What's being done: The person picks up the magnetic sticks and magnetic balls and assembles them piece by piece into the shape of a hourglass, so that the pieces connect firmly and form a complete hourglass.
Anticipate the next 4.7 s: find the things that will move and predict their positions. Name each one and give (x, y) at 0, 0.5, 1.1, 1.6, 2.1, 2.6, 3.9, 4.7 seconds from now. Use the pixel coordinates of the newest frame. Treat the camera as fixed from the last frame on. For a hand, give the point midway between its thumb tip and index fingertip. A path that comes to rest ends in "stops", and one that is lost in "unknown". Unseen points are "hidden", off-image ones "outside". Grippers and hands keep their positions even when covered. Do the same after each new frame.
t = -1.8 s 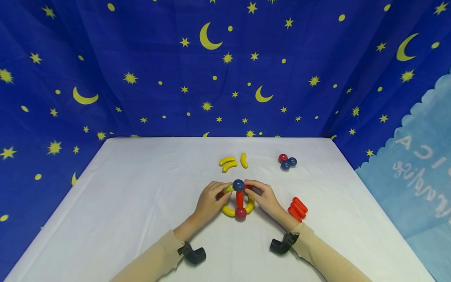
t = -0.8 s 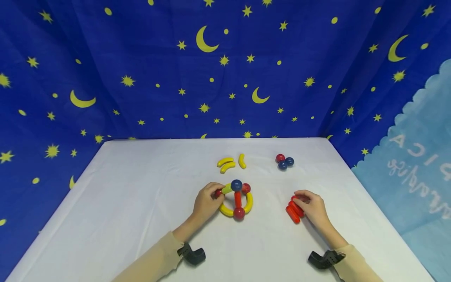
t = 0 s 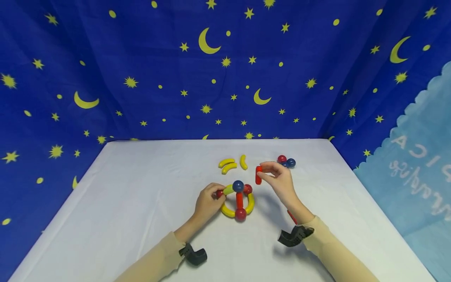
red magnetic stick: (259, 175) (236, 173) (236, 173) (236, 174) (235, 177) stops
red magnetic stick: (297, 210) (297, 210) (296, 209) (296, 208) (273, 185) (242, 172) stops
blue magnetic ball: (284, 166) (284, 166) (284, 166) (284, 166) (284, 166) hidden (287, 165) (243, 159)
left hand: (224, 193) (226, 192) (226, 193) (227, 197) (228, 202) stops
right hand: (258, 169) (234, 168) (266, 178) (294, 207) (271, 181) (241, 169) (282, 164) (241, 158)

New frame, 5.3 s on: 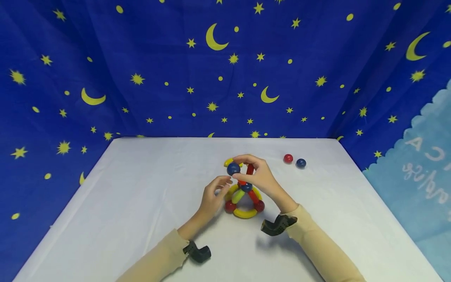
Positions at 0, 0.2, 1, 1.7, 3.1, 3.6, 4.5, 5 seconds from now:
blue magnetic ball: (301, 163) (301, 163) (302, 161) (270, 152) (251, 159) (251, 159) (251, 159) (255, 159)
yellow curved magnetic stick: (249, 160) (249, 160) (249, 160) (249, 160) hidden hidden (237, 148) (238, 154)
left hand: (229, 182) (225, 166) (230, 149) (240, 158) (234, 170) (232, 169) (228, 163) (230, 165)
right hand: (232, 168) (235, 165) (297, 159) (269, 151) (256, 160) (250, 164) (239, 146) (239, 151)

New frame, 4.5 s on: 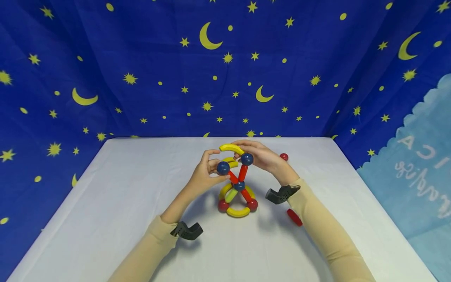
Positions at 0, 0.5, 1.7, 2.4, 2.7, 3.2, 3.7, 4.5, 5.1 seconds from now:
red magnetic stick: (295, 218) (295, 218) (295, 218) (282, 205) (256, 182) (247, 184) stops
blue magnetic ball: (223, 168) (223, 168) (222, 168) (222, 174) (222, 175) (225, 178) stops
red magnetic ball: (284, 157) (284, 157) (284, 157) (284, 157) (284, 157) (284, 157) (284, 157) (276, 162) (253, 179)
yellow curved magnetic stick: (232, 148) (233, 154) (236, 156) (233, 158) (233, 159) stops
left hand: (223, 164) (225, 165) (226, 164) (227, 168) (228, 169) (231, 172) (228, 167) stops
right hand: (234, 146) (233, 151) (260, 154) (275, 201) (253, 181) (243, 183) (272, 154) (271, 160) (248, 180)

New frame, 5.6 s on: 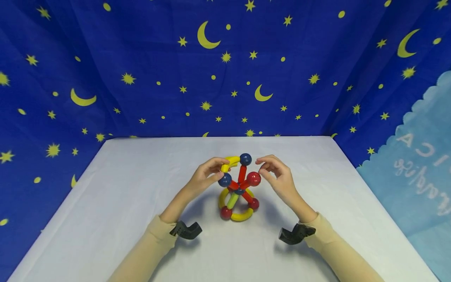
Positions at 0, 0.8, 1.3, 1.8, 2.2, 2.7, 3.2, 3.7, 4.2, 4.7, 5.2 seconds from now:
red magnetic ball: (254, 179) (254, 179) (254, 179) (254, 179) (254, 179) (254, 179) (260, 186) stops
yellow curved magnetic stick: hidden hidden (261, 167) (268, 162) (260, 156) (259, 162) (260, 167) stops
yellow curved magnetic stick: hidden hidden (253, 171) (253, 170) (253, 170) (253, 170) (253, 170) (250, 170) (273, 175) (265, 205) (247, 198)
right hand: (255, 165) (230, 165) (263, 172) (267, 162) (258, 157) (256, 160) (256, 160) (251, 169) (269, 172) (266, 189) (250, 186)

